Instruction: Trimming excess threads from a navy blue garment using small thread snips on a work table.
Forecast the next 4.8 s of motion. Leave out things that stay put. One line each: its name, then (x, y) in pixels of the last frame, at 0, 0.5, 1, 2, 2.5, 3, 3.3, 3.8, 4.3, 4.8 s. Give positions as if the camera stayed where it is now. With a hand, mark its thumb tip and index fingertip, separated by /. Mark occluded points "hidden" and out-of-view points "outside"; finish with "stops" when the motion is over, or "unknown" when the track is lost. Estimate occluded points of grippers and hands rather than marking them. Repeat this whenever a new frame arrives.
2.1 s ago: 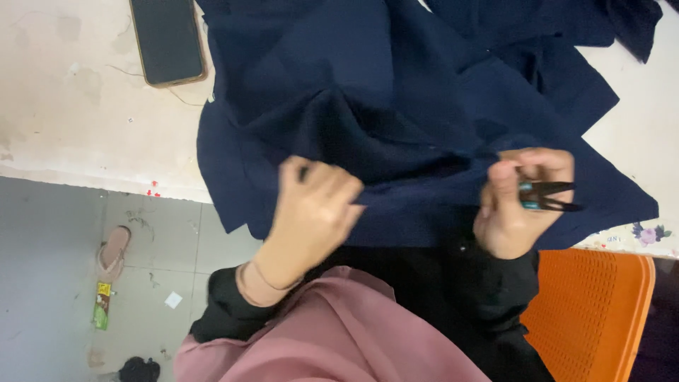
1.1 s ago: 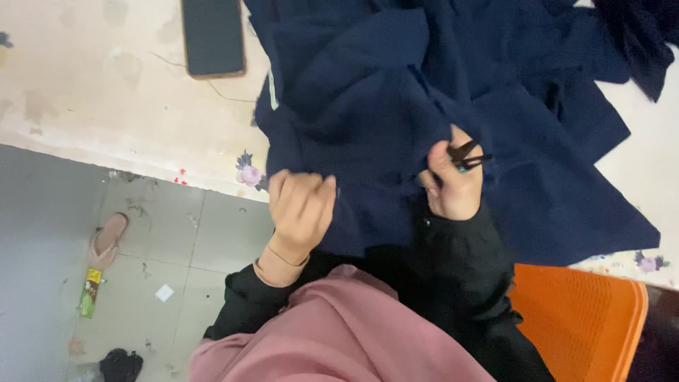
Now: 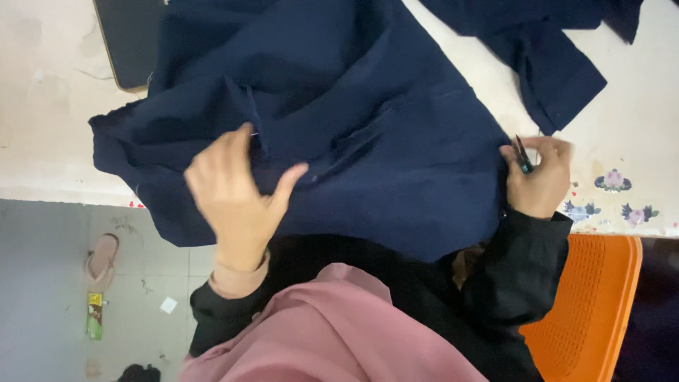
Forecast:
navy blue button-up shirt: (329, 138) (313, 140) (396, 162) (366, 166) (384, 178) (418, 1) (382, 122) (367, 108) (397, 108) (416, 177)
small thread snips: (524, 158) (478, 130) (663, 188) (497, 113) outside outside (648, 232) (439, 153) (389, 166) (666, 7)
left hand: (285, 157)/(249, 142) (228, 174)/(226, 180) (281, 320)/(288, 297) (216, 167)/(225, 144) outside unknown
right hand: (513, 145)/(525, 144) (447, 122)/(457, 118) (646, 174)/(655, 165) (480, 107)/(506, 90) outside unknown

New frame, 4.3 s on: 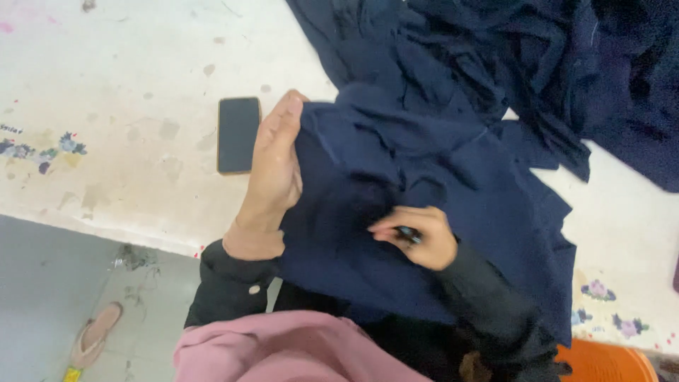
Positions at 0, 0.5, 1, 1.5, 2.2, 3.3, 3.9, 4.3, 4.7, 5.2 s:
navy blue button-up shirt: (414, 196) (425, 220) (446, 192) (462, 218) (463, 216) (468, 238) (458, 240) (443, 229) (422, 230) (429, 221)
small thread snips: (407, 235) (544, 159) (662, 146) (595, 172) (596, 171) (485, 212) (466, 215) (670, 216) (570, 224) (546, 283)
left hand: (294, 97)/(311, 118) (361, 169)/(349, 148) (308, 99)/(316, 55) (503, 214)/(488, 181) (465, 229)/(454, 203) (463, 201)/(458, 215) (456, 211)/(451, 224) (395, 234)/(380, 205) (275, 247)/(278, 251) (480, 282)/(494, 248)
right hand: (376, 231)/(375, 225) (487, 157)/(483, 143) (641, 128)/(599, 144) (553, 155)/(542, 182) (550, 149)/(543, 162) (469, 213)/(478, 198) (472, 214)/(476, 208) (617, 183)/(638, 163) (539, 214)/(548, 217) (510, 272)/(502, 265)

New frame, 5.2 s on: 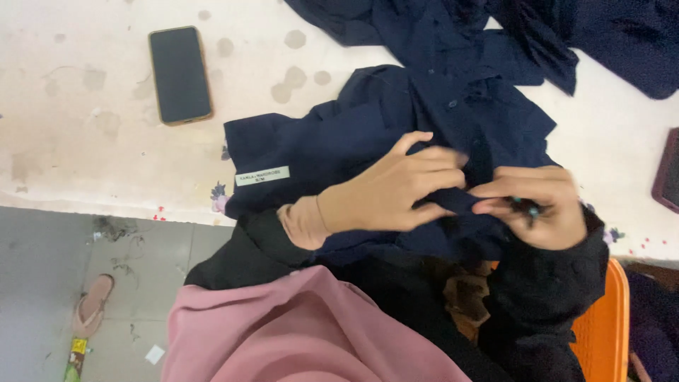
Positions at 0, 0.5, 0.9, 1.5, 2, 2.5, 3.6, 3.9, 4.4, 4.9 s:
navy blue button-up shirt: (398, 154) (403, 194) (371, 191) (369, 186) (371, 178) (388, 131) (399, 131) (404, 137) (391, 143) (382, 145)
small thread snips: (524, 208) (608, 161) (565, 173) (648, 201) outside (582, 201) (605, 230) (581, 216) (555, 250) (501, 203)
left hand: (454, 214)/(468, 175) (332, 187)/(326, 186) (151, 93)/(179, 82) (68, 59)/(56, 44) (62, 26)/outside unknown
right hand: (486, 201)/(478, 195) (570, 141)/(570, 144) (519, 176)/(532, 165) (587, 207)/(598, 183) (638, 184)/(642, 175) (587, 177)/(575, 165) (586, 196)/(572, 209) (559, 175)/(567, 170) (519, 228)/(498, 231) (482, 202)/(484, 194)

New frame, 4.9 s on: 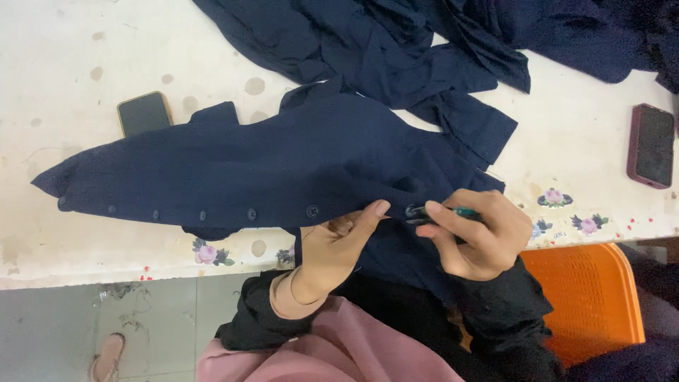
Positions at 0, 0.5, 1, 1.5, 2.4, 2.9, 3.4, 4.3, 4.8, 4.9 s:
navy blue button-up shirt: (329, 175) (318, 175) (300, 181) (297, 181) (285, 174) (290, 179) (296, 178) (299, 173) (304, 173) (308, 177)
small thread snips: (443, 214) (454, 206) (395, 213) (406, 223) (390, 242) (373, 216) (379, 218) (378, 211) (392, 224) (401, 217)
left hand: (386, 210)/(390, 205) (360, 197)/(362, 193) (330, 203)/(330, 201) (329, 196)/(307, 178) (298, 197)/(289, 180) (315, 199)/(302, 184) (325, 200)/(309, 186) (301, 202)/(282, 184) (310, 204)/(293, 189) (274, 208)/(257, 187)
right hand: (427, 215)/(424, 208) (419, 181)/(419, 184) (378, 218)/(378, 210) (374, 225)/(387, 205) (355, 250)/(341, 244) (361, 221)/(352, 212) (356, 229)/(366, 202) (363, 210)/(363, 210) (369, 222)/(374, 207) (378, 192)/(372, 190)

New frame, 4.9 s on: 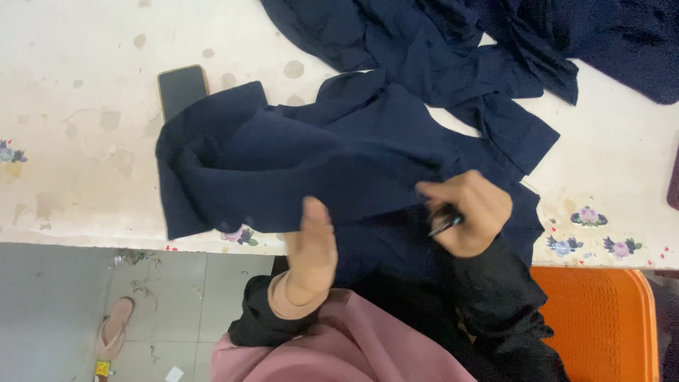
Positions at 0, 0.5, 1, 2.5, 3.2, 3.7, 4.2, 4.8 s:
navy blue button-up shirt: (355, 170) (363, 168) (367, 170) (383, 173) (346, 188) (363, 198) (410, 238) (436, 152)
small thread snips: (446, 222) (432, 209) (433, 232) (445, 334) (452, 220) (478, 223) (605, 285) (576, 271)
left hand: (319, 197)/(306, 174) (351, 194)/(352, 179) (332, 222)/(335, 202) (269, 297)/(277, 295) (173, 201)/(163, 181) (258, 184)/(244, 211) (322, 183)/(315, 163) (252, 4)/outside
right hand: (424, 194)/(418, 191) (416, 214)/(418, 201) (413, 239)/(423, 220) (394, 327)/(389, 286) (429, 226)/(431, 221) (452, 222)/(465, 196) (565, 270)/(564, 277) (561, 275)/(560, 257)

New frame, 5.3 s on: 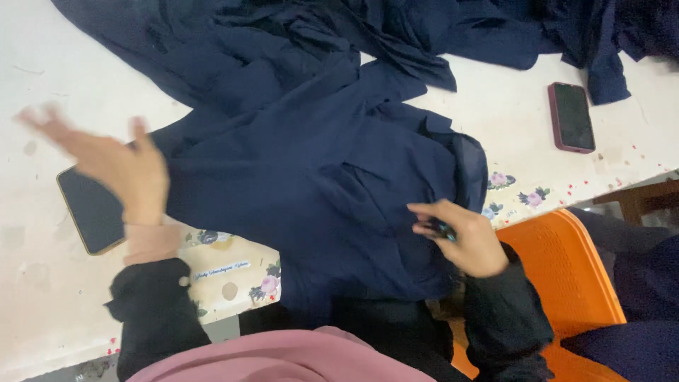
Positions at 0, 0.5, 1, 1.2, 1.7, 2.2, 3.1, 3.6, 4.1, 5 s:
navy blue button-up shirt: (334, 191) (336, 183) (338, 191) (329, 188) (322, 191) (327, 196) (312, 198) (310, 193) (296, 203) (309, 211)
small thread snips: (441, 228) (403, 182) (406, 184) (407, 185) (416, 178) stops
left hand: (146, 121)/(56, 117) (337, 159)/(334, 123) (334, 156)/(318, 118) (330, 150)/(320, 127) (254, 93)/(258, 129) (197, 73)/(222, 67) outside unknown
right hand: (419, 232)/(409, 208) (398, 182)/(393, 161) (399, 180)/(395, 162) (397, 179)/(395, 161) (403, 174)/(402, 162) stops

